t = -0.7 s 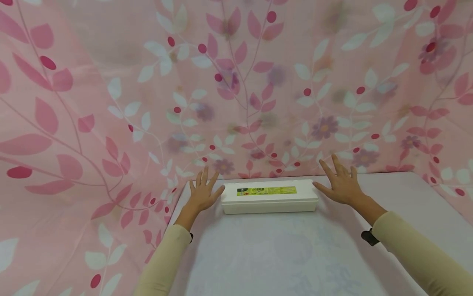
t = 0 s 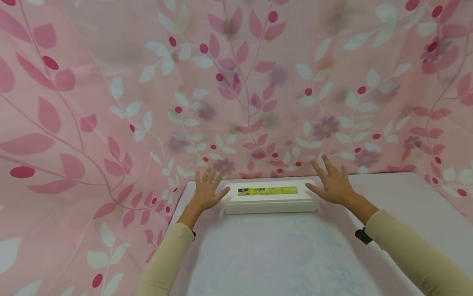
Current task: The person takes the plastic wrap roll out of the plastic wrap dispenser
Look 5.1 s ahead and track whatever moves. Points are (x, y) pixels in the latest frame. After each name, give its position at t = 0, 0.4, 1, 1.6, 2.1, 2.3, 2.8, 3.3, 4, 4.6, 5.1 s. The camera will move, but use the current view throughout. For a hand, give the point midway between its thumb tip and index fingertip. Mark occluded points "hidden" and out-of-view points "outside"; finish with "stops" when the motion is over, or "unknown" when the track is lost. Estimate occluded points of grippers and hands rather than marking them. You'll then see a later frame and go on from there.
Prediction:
left hand: (226, 179) (228, 182) (232, 187) (233, 192) stops
right hand: (309, 174) (305, 175) (297, 181) (292, 190) (295, 192) (295, 193) (297, 193) (302, 191) stops

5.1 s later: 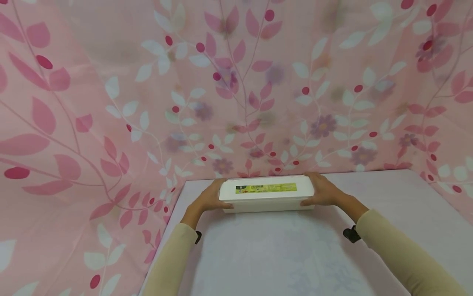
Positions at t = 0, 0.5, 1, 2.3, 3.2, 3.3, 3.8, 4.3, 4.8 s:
white dispenser lid with green label: (267, 189) (267, 191) (266, 194) (267, 206) (268, 214) (268, 214) (268, 220) (268, 223) (268, 224)
left hand: (229, 194) (229, 197) (228, 201) (227, 212) (229, 218) (229, 219) (229, 225) (230, 229) (232, 231)
right hand: (301, 189) (302, 191) (303, 195) (304, 207) (305, 215) (305, 216) (304, 221) (304, 225) (304, 227)

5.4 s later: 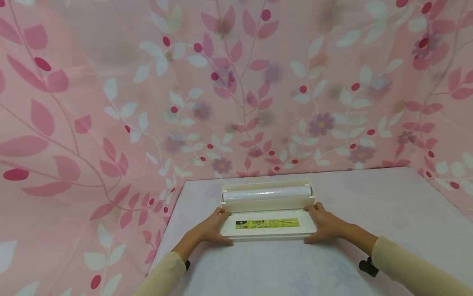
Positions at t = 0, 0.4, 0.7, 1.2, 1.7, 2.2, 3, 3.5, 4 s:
left hand: (232, 229) (231, 228) (230, 229) (230, 228) (217, 218) (206, 197) (205, 189) (205, 188) unknown
right hand: (302, 226) (301, 225) (302, 226) (302, 225) (310, 222) (326, 194) (326, 184) (326, 183) (324, 181)

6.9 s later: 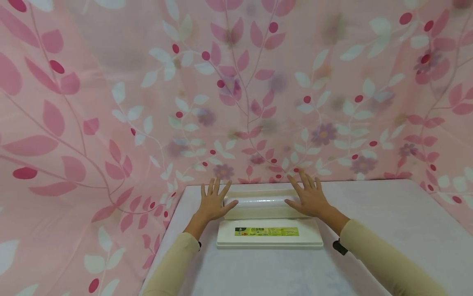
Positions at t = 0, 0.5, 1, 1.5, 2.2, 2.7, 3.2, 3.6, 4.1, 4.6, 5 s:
right hand: (287, 190) (281, 190) (278, 190) (277, 192) (275, 196) (274, 201) stops

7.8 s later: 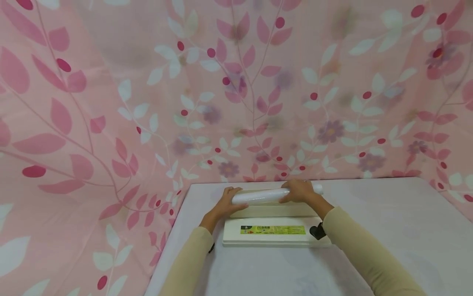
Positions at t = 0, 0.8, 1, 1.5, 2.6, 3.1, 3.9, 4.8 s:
plastic wrap roll: (277, 195) (283, 194) (285, 191) (290, 188) (306, 184) (312, 185) (321, 187) (338, 188)
right hand: (280, 197) (286, 195) (287, 194) (290, 193) (306, 189) (310, 185) (317, 183) (339, 182)

